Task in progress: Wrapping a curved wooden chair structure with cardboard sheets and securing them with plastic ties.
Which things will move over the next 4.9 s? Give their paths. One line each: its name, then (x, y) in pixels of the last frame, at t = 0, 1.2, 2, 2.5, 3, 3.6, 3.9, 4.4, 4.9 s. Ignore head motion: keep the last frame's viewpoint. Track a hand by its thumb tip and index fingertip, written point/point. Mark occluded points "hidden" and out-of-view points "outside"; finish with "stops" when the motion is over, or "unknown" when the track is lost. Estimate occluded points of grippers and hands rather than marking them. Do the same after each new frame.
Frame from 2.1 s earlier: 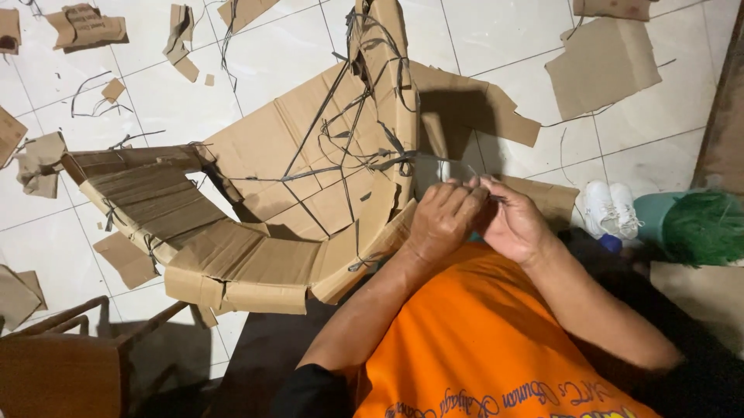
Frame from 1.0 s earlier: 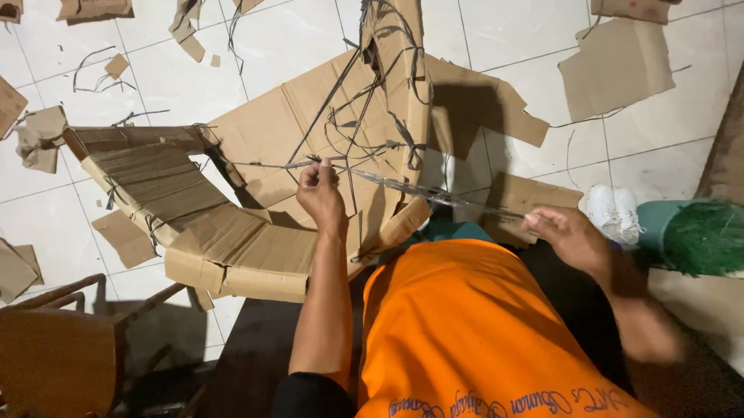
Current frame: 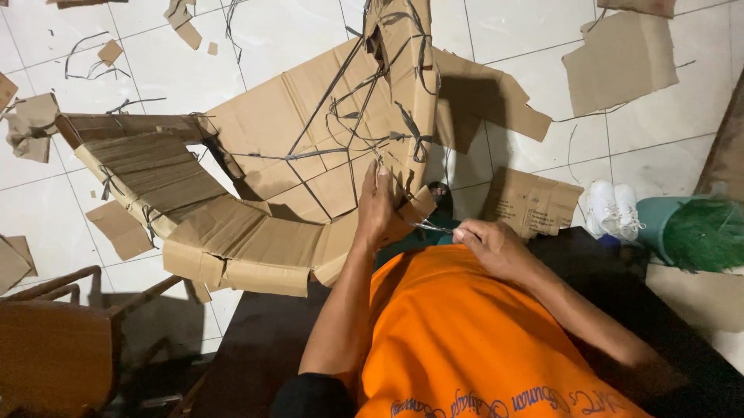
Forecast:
dark gray plastic tie strip: (423, 224) (422, 220) (426, 210) (412, 215) (392, 223) (390, 226) (395, 226) (393, 224) (414, 202)
left hand: (385, 168)/(373, 159) (394, 167)/(389, 182) (411, 128)/(408, 157) (405, 136)/(395, 144) (424, 120)/(412, 133) (413, 112)/(402, 133) (419, 102)/(407, 127) (410, 113)/(403, 137) (418, 148)/(413, 155)
right hand: (459, 233)/(459, 243) (461, 242)/(459, 249) (462, 212)/(457, 226) (442, 203)/(439, 213) (407, 195)/(404, 190) (397, 188)/(397, 190) (399, 189)/(400, 191) (401, 192)/(403, 194) (430, 178)/(424, 191)

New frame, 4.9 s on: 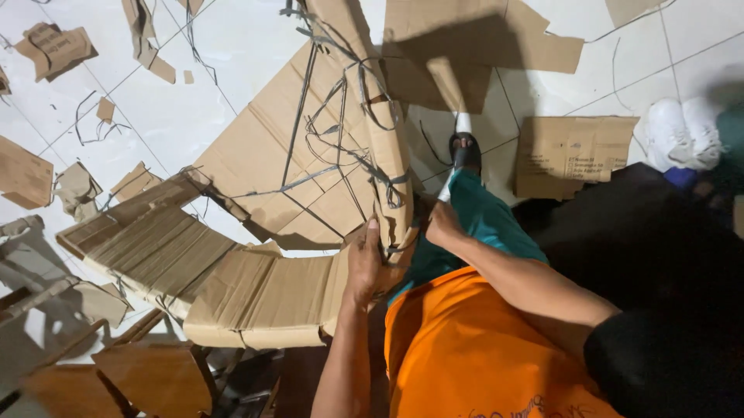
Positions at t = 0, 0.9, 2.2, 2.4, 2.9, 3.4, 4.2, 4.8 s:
dark gray plastic tie strip: (401, 247) (412, 255) (398, 236) (399, 238) (400, 242) (405, 239) (414, 215) (396, 230)
left hand: (379, 215)/(383, 208) (404, 256)/(379, 229) (373, 237)/(380, 241) (373, 241)/(379, 250) (384, 238)/(385, 251) (397, 243)/(393, 251) (390, 244)/(392, 248) (406, 240)/(403, 241)
right hand: (421, 201)/(419, 214) (440, 231)/(437, 237) (453, 259)/(446, 258) (420, 267)/(419, 271) (408, 246)/(411, 253) (387, 249)/(393, 231) (418, 207)/(424, 209) (399, 234)/(399, 226)

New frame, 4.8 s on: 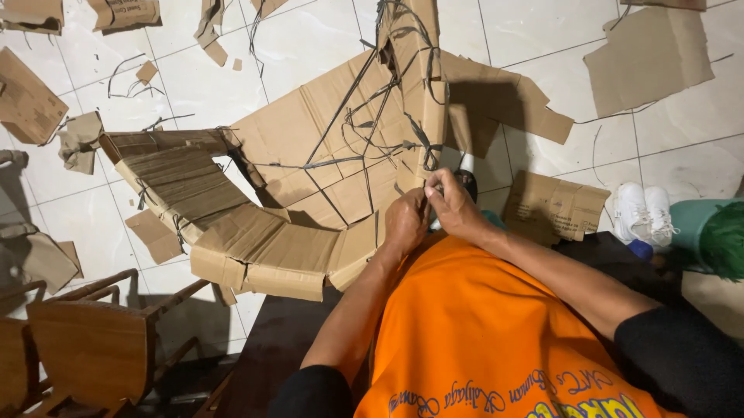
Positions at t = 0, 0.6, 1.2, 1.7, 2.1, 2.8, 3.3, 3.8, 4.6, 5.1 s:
dark gray plastic tie strip: (424, 189) (427, 185) (433, 185) (429, 185) (425, 187) (430, 191) (432, 202) (435, 202) (429, 193) (422, 187)
left hand: (430, 201)/(425, 205) (435, 203)/(431, 207) (437, 190)/(432, 200) (427, 188)/(429, 201) (419, 184)/(422, 198) (439, 180)/(428, 181) (437, 216)/(430, 197) (437, 209)/(429, 207) (432, 197)/(426, 197) (428, 192)/(425, 193)
right hand: (429, 189)/(429, 183) (425, 187)/(431, 166) (444, 198)/(436, 176) (443, 198)/(434, 180) (438, 197)/(431, 194) (443, 202)/(429, 194) (434, 201)/(438, 208) (430, 199)/(438, 202) (433, 203)/(431, 198) (430, 198)/(431, 187)

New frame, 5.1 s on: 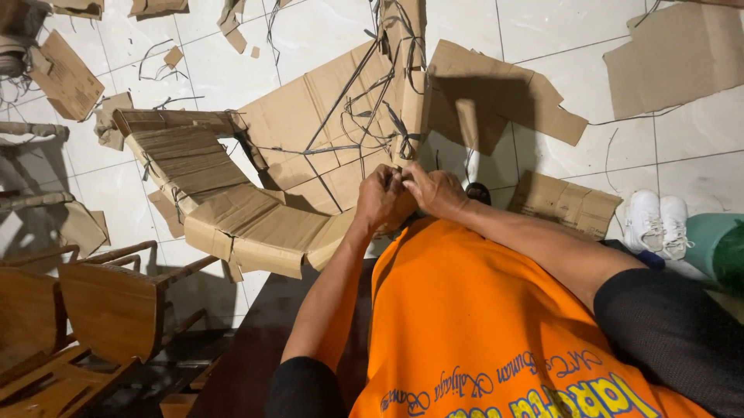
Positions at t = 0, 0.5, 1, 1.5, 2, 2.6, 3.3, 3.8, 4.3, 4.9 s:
left hand: (401, 177)/(400, 179) (402, 184)/(397, 173) (407, 207)/(403, 204) (410, 208)/(407, 193) (403, 190)/(402, 197) (380, 182)/(379, 187) (401, 180)/(400, 186) (407, 182)/(405, 180) (408, 190)/(413, 183) (404, 191)/(406, 186)
right hand: (407, 184)/(408, 173) (409, 191)/(401, 190) (409, 184)/(406, 189) (410, 188)/(410, 191) (411, 191)/(410, 194) (413, 185)/(415, 192) (419, 189)/(418, 195) (416, 188)/(419, 197) (411, 181)/(413, 187) (414, 186)/(407, 172)

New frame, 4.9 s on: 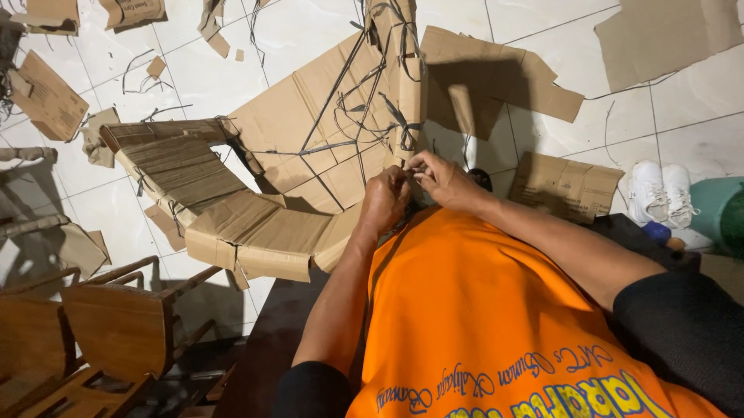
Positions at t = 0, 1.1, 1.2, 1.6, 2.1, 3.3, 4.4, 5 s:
left hand: (407, 186)/(409, 180) (406, 187)/(396, 162) (406, 193)/(396, 158) (405, 186)/(393, 157) (410, 182)/(395, 155) (409, 192)/(403, 188) (409, 179)/(388, 171) (407, 171)/(388, 164)
right hand: (417, 180)/(409, 166) (411, 180)/(410, 176) (416, 179)/(412, 176) (423, 182)/(416, 180) (419, 178)/(410, 177) (410, 184)/(409, 186) (489, 175)/(489, 164) (555, 198)/(555, 201)

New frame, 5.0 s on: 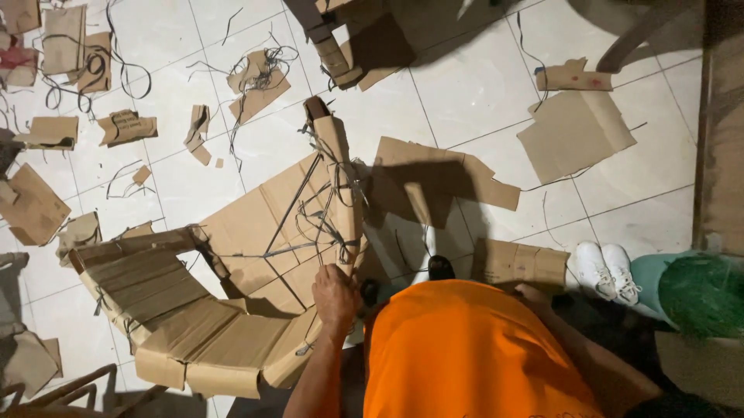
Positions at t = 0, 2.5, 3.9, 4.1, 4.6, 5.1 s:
left hand: (357, 279)/(339, 275) (421, 109)/(409, 127) outside outside outside outside
right hand: (503, 290)/(506, 291) (568, 18)/(561, 31) outside outside outside outside

